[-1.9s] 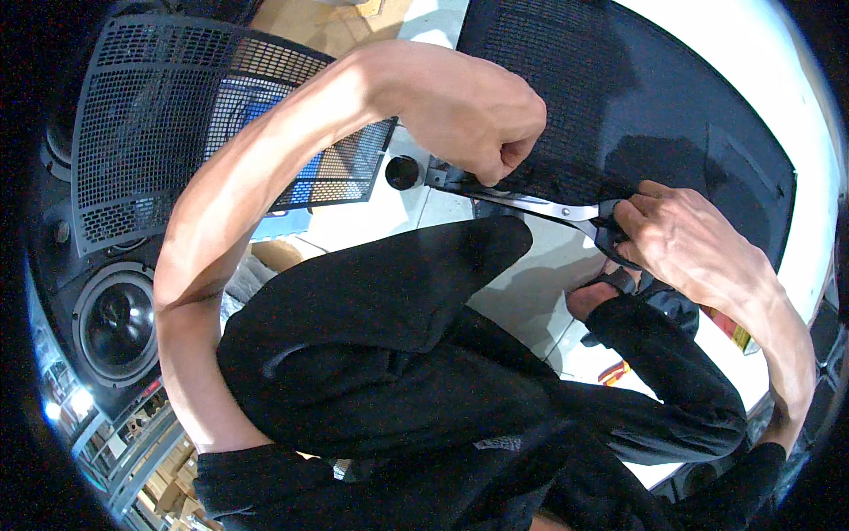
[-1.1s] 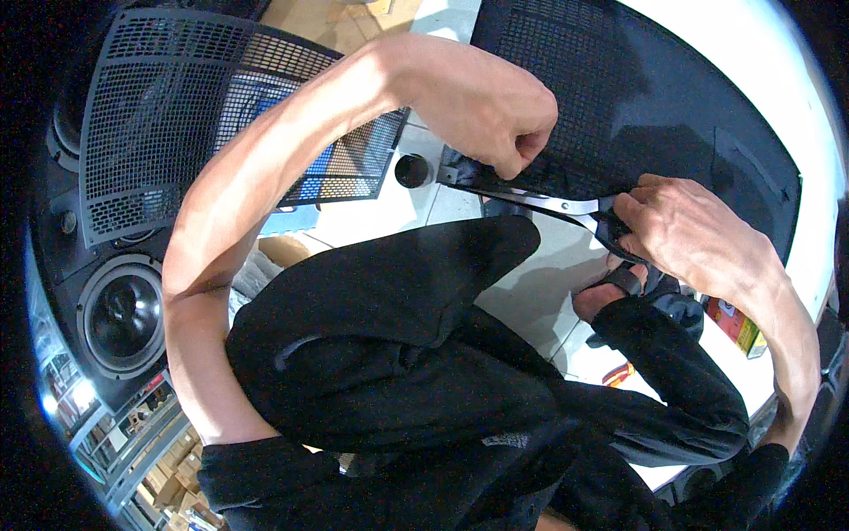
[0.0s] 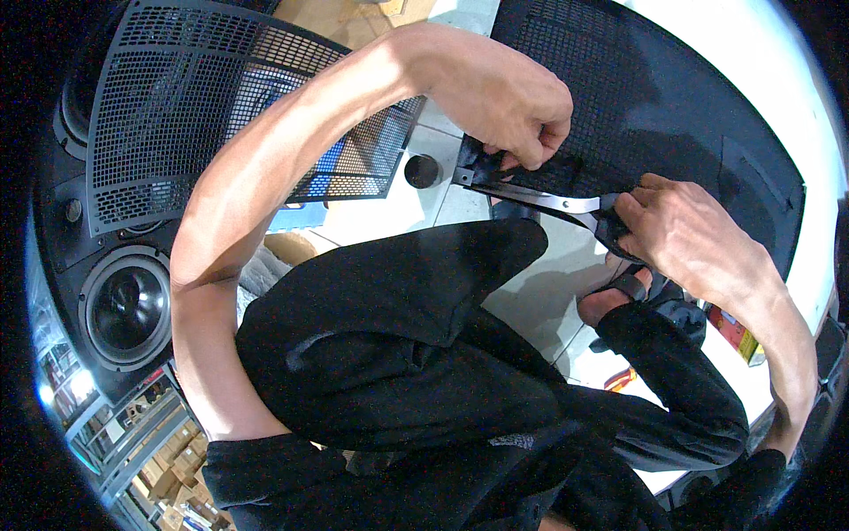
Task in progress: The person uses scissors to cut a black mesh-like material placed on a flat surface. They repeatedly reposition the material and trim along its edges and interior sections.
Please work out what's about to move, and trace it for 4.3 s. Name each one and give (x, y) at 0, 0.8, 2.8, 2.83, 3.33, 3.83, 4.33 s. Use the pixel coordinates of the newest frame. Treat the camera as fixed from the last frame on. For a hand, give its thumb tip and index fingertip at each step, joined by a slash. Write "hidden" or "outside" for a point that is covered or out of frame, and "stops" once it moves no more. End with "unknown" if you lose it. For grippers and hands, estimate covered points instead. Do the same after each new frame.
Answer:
black-handled scissors: (570, 206) (567, 203) (785, 342) (785, 343) (768, 341) (818, 243) (813, 279)
black fabric-covered grille panel: (642, 109) (646, 109) (703, 184) (703, 184) (697, 175) (681, 133) (689, 170)
left hand: (536, 163)/(516, 152) (540, 162)/(519, 150) (692, 154)/(686, 139) (689, 124)/(679, 110) outside (546, 9)/(514, 16) (608, 254)/(616, 210)
right hand: (633, 245)/(641, 225) (633, 236)/(637, 215) (769, 343)/(750, 341) (768, 344)/(749, 343) (778, 330)/(764, 317) (825, 234)/(811, 223) (804, 302)/(784, 296)

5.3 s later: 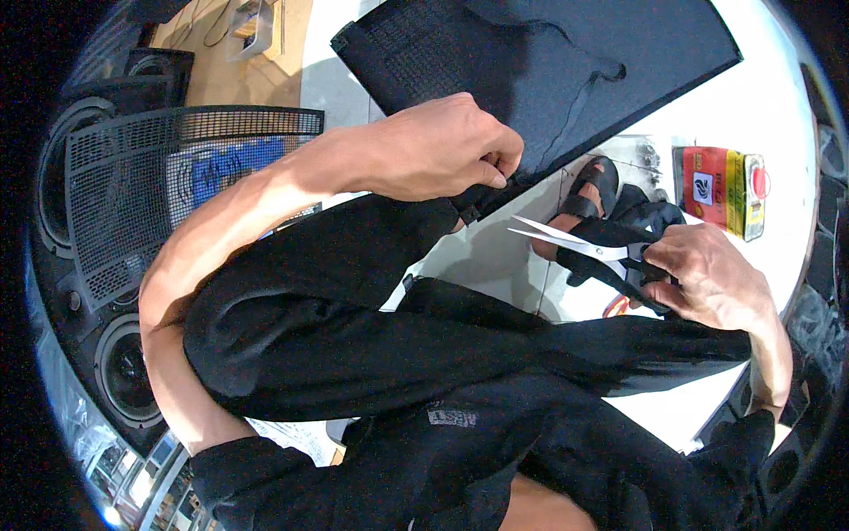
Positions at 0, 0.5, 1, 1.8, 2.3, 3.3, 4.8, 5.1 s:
black-handled scissors: (602, 254) (618, 263) (591, 248) (631, 236) (629, 249) (586, 209) (556, 182) (555, 182)
thin black fabric strip: (576, 106) (577, 104) (609, 100) (594, 103) (598, 101) (605, 104) hidden hidden
left hand: (499, 182)/(490, 175) (479, 211)/(474, 194) (480, 190)/(477, 175) (473, 183)/(487, 174) (481, 201)/(466, 175) (489, 184)/(477, 171) (487, 181)/(488, 165) (489, 177)/(487, 163)
right hand: (659, 298)/(662, 270) (659, 308)/(666, 282) (655, 289)/(669, 272) (681, 282)/(696, 266) (678, 297)/(696, 280) (651, 236)/(662, 210) (617, 182)/(604, 148) (619, 180)/(613, 151)

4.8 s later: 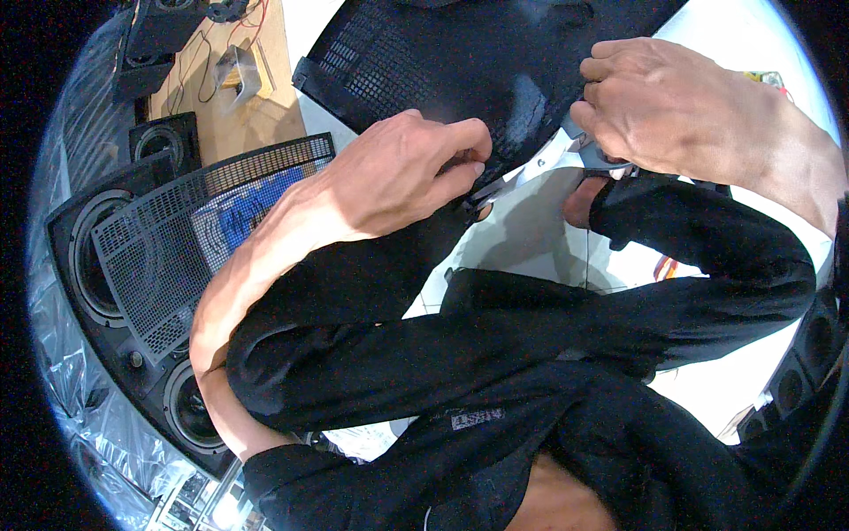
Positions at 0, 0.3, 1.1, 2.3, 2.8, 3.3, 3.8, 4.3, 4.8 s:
black-handled scissors: (547, 159) (549, 158) (545, 165) (567, 157) (642, 190) (618, 225) (627, 235) (623, 228) (623, 221)
black fabric-covered grille panel: (488, 46) (485, 47) (488, 48) (508, 37) (503, 39) (499, 39) (467, 35) (474, 29) (465, 29)
thin black fabric strip: hidden hidden (544, 52) (558, 49) (553, 59) (560, 61) (534, 60) (547, 58) (539, 58)
left hand: (474, 177)/(474, 159) (475, 173)/(472, 157) (482, 167)/(479, 154) (484, 191)/(481, 159) (465, 191)/(477, 162) (481, 178)/(489, 157) (474, 198)/(479, 176) (479, 175)/(480, 171) (480, 172)/(483, 168)
right hand: (614, 142)/(589, 107) (619, 139)/(604, 107) (620, 153)/(621, 128) (637, 143)/(640, 115) (708, 219)/(718, 190) (684, 268)/(689, 238) (690, 271)/(696, 254) (688, 271)/(701, 255) (671, 249)/(683, 245)

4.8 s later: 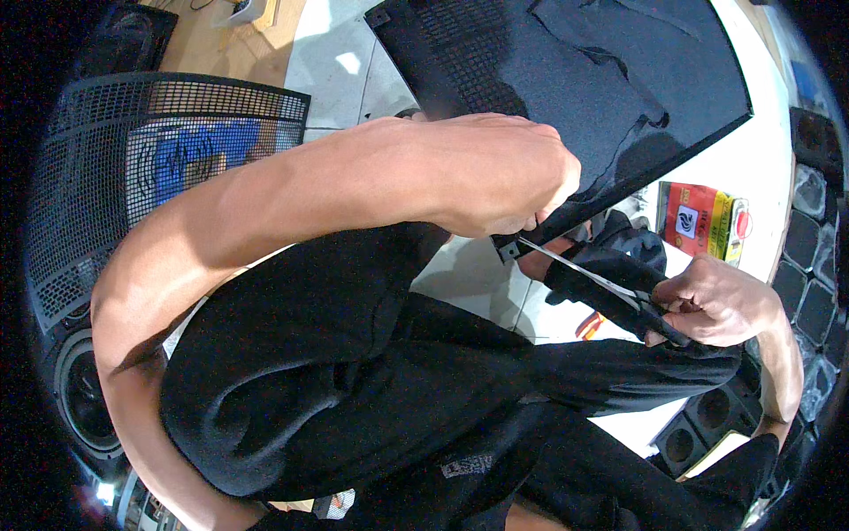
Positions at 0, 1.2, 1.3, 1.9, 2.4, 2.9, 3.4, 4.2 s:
black-handled scissors: (620, 292) (607, 267) (616, 275) (599, 250) (598, 245) (592, 247) (597, 248) (602, 233)
black fabric-covered grille panel: (580, 77) (568, 75) (589, 79) (561, 76) (583, 83) (588, 88) (589, 91) (596, 104)
thin black fabric strip: (629, 141) (619, 136) (637, 144) (610, 132) (628, 141) (629, 142) (632, 143) (629, 149)
left hand: (523, 211)/(522, 208) (520, 217)/(522, 216) (526, 217)/(527, 215) (522, 212)/(517, 212) (535, 213)/(531, 214) (532, 214)/(525, 210) (537, 213)/(530, 209) (476, 232)/(501, 191)
right hand: (659, 323)/(663, 321) (659, 303)/(658, 285) (669, 309)/(670, 290) (664, 281)/(677, 263) (650, 269)/(660, 252) (650, 275)/(663, 256) (652, 280)/(658, 262) (655, 264)/(658, 240)

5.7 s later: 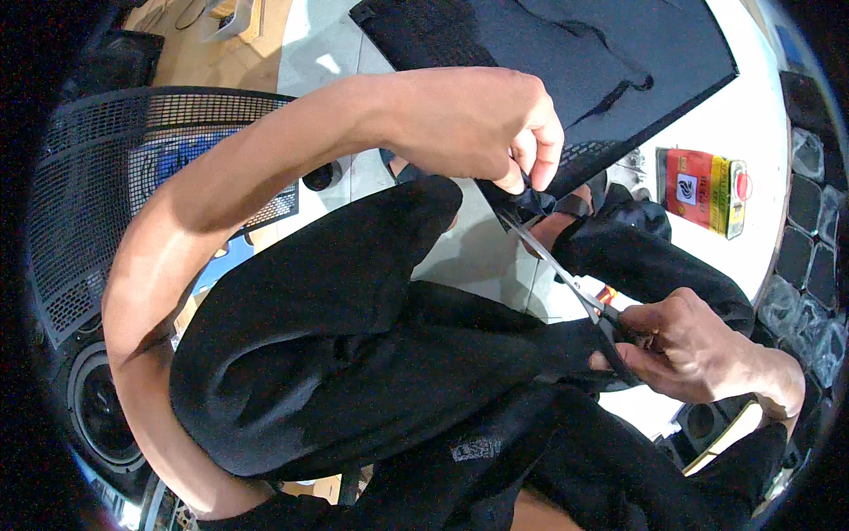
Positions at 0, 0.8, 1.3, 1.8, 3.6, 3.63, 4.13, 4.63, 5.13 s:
black-handled scissors: (580, 293) (556, 289) (554, 287) (546, 282) (537, 274) (535, 274) (525, 265) (530, 265) (524, 257)
black fabric-covered grille panel: (564, 64) (560, 59) (566, 60) (571, 62) (577, 60) (577, 60) (569, 57) (582, 61) (576, 59)
right hand: (606, 361)/(630, 359) (583, 363)/(640, 387) (574, 358)/(625, 383) (567, 353)/(602, 366) (554, 344)/(585, 342) (552, 344)/(584, 342) (540, 330)/(573, 322) (542, 337)/(574, 324) (538, 324)/(570, 315)

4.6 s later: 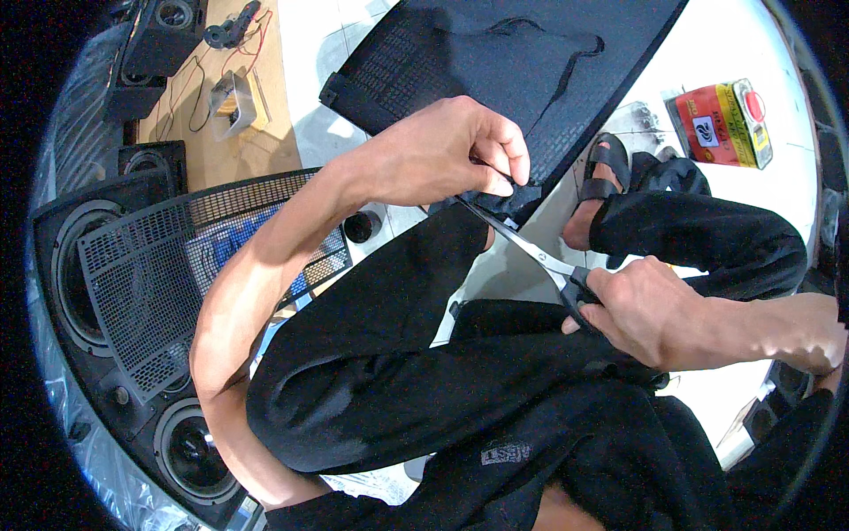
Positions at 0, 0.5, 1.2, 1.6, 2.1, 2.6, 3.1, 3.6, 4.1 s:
black-handled scissors: (547, 262) (538, 256) (644, 226) (652, 193) (639, 201) (636, 204) (628, 193) (647, 200) (640, 192)
black fabric-covered grille panel: (521, 56) (515, 56) (527, 67) (515, 63) (519, 62) (519, 62) (534, 35) (549, 24) (569, 3)
left hand: (503, 191)/(506, 182) (502, 190)/(505, 181) (428, 126)/(446, 92) (456, 246)/(474, 218) (447, 232)/(459, 205) (459, 244)/(480, 217) (493, 260)/(502, 228) (550, 244)/(569, 172) (582, 176)/(579, 114)
right hand: (572, 327)/(607, 307) (564, 315)/(600, 299) (655, 285)/(653, 285) (642, 244)/(647, 247) (628, 252)/(639, 247) (625, 248)/(637, 244) (628, 243)/(637, 243) (637, 239)/(642, 235) (634, 228)/(638, 229)

